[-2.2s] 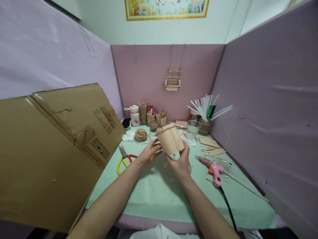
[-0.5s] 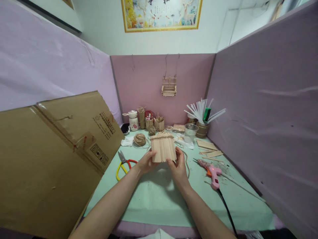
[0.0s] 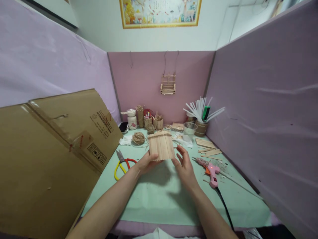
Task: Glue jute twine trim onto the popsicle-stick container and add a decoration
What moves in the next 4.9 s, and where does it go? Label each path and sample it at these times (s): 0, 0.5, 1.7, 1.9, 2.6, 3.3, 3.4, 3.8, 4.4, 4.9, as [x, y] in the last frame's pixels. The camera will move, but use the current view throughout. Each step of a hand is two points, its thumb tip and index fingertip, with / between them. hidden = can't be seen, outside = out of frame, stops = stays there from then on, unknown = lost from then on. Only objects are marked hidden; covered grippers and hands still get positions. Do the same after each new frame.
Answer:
popsicle-stick container: [161, 146] [156, 140] [155, 141] [156, 141] [157, 143] [157, 143] [158, 143] [159, 144] stops
pink hot glue gun: [211, 170] [211, 170] [195, 168] [193, 170] [190, 169] [188, 166] stops
left hand: [158, 155]/[163, 145] [152, 148]/[156, 141] [152, 149]/[157, 141] [153, 150]/[157, 141] [156, 149]/[156, 140] [157, 148]/[151, 141] [159, 149]/[152, 142] [160, 150]/[153, 143] stops
right hand: [173, 157]/[178, 146] [212, 173]/[224, 188] [190, 176]/[184, 174] [190, 174]/[183, 177] [187, 173]/[183, 175] [185, 170]/[181, 171] stops

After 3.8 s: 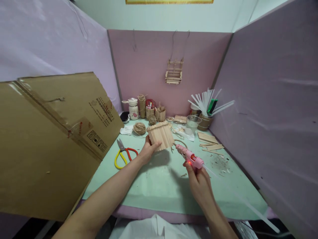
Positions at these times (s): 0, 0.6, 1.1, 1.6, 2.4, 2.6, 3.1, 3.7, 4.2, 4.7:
popsicle-stick container: [160, 135] [161, 136] [161, 136] [161, 136] [160, 134] [155, 131] [154, 131] [154, 131] [150, 128] [150, 128]
pink hot glue gun: [191, 159] [191, 159] [191, 159] [191, 159] [213, 154] [215, 155] [214, 161] [217, 162] stops
braided jute twine piece: [184, 143] [184, 143] [184, 143] [184, 143] [184, 143] [184, 143] [184, 143] [183, 143] [173, 187] [167, 181]
left hand: [161, 141]/[154, 134] [161, 142]/[154, 134] [161, 142]/[155, 134] [162, 142]/[155, 134] [159, 139]/[154, 134] [154, 135]/[151, 131] [153, 134]/[151, 130] [153, 134]/[152, 131] [151, 133]/[147, 128] [155, 137]/[149, 127]
right hand: [187, 162]/[182, 162] [187, 162]/[182, 163] [187, 163]/[182, 163] [187, 162]/[181, 161] [207, 152]/[203, 155] [211, 149]/[211, 155] [214, 160]/[213, 166] [189, 139]/[185, 140] [177, 134]/[181, 131] [167, 137]/[169, 136]

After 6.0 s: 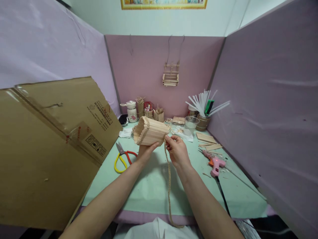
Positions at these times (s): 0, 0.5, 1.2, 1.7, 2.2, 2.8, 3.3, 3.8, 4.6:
popsicle-stick container: [151, 131] [151, 132] [153, 134] [155, 135] [167, 151] [163, 162] [163, 163] [164, 163] [161, 157]
braided jute twine piece: [169, 181] [169, 181] [169, 181] [169, 183] [182, 186] [184, 195] [185, 196] [180, 189] [168, 183]
left hand: [158, 142]/[154, 133] [159, 143]/[155, 134] [159, 141]/[154, 132] [161, 142]/[159, 135] [142, 180]/[145, 171] [163, 167]/[165, 134] [167, 166]/[165, 136] [165, 163]/[160, 134] [160, 150]/[154, 135]
right hand: [165, 135]/[171, 138] [166, 135]/[171, 138] [168, 134]/[172, 136] [162, 137]/[168, 127] [174, 147]/[177, 130] [169, 167]/[166, 138] [170, 168]/[165, 140] [166, 161]/[165, 135] [170, 171]/[173, 180]

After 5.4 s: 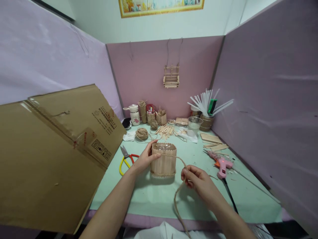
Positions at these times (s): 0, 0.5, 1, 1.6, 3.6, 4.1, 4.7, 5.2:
popsicle-stick container: [163, 161] [172, 157] [180, 154] [175, 163] [171, 159] stops
pink hot glue gun: [222, 163] [222, 163] [222, 163] [223, 163] hidden [198, 179] stops
braided jute twine piece: [181, 185] [144, 187] [146, 166] [147, 154] [150, 172] stops
right hand: [181, 168]/[184, 177] [139, 159]/[143, 154] unknown

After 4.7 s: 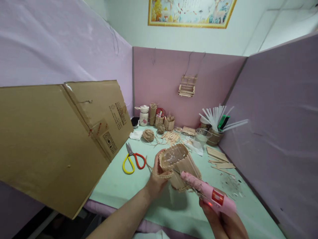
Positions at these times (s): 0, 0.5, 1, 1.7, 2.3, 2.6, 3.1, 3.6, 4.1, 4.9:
popsicle-stick container: [180, 166] [180, 166] [180, 166] [179, 166] [180, 167] [180, 167] [180, 167] [181, 168] [177, 164] [172, 158]
pink hot glue gun: [208, 193] [208, 193] [211, 194] [214, 194] [216, 195] [218, 195] [220, 194] [236, 185] [228, 181] [232, 189]
braided jute twine piece: [157, 174] [157, 173] [158, 174] [158, 174] [158, 175] [158, 175] [158, 175] [158, 174] [154, 166] [159, 173]
left hand: [172, 172]/[165, 148] [173, 172]/[165, 148] [173, 172]/[165, 148] [173, 171]/[165, 148] [173, 171]/[165, 149] [172, 171]/[165, 149] [173, 171]/[165, 149] [172, 171]/[165, 149] [166, 162]/[164, 149] [172, 164]/[159, 148]
right hand: [202, 203]/[196, 182] [202, 203]/[195, 180] [202, 204]/[196, 180] [205, 206]/[201, 180] [209, 204]/[203, 182] [209, 204]/[205, 184] [211, 203]/[207, 184] [221, 187]/[217, 177] [223, 181]/[228, 196] [171, 175]/[165, 175]

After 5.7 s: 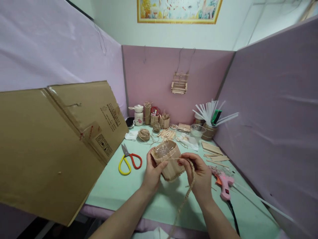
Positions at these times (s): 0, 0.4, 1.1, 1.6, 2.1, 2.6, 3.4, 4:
popsicle-stick container: [168, 161] [170, 162] [172, 165] [173, 166] [175, 172] [175, 175] [175, 180] [175, 180]
braided jute twine piece: [192, 177] [194, 175] [196, 173] [196, 171] [195, 173] [195, 175] [196, 182] [196, 183]
left hand: [166, 160]/[156, 148] [167, 162]/[158, 149] [167, 161]/[161, 150] [168, 162]/[162, 150] [167, 159]/[166, 155] [170, 162]/[170, 160] [172, 165]/[167, 156] [172, 166]/[166, 157]
right hand: [181, 158]/[182, 156] [183, 156]/[183, 155] [187, 152]/[185, 154] [188, 151]/[184, 154] [186, 151]/[185, 155] [186, 154]/[186, 159] [181, 164]/[183, 159] [180, 165]/[183, 160]

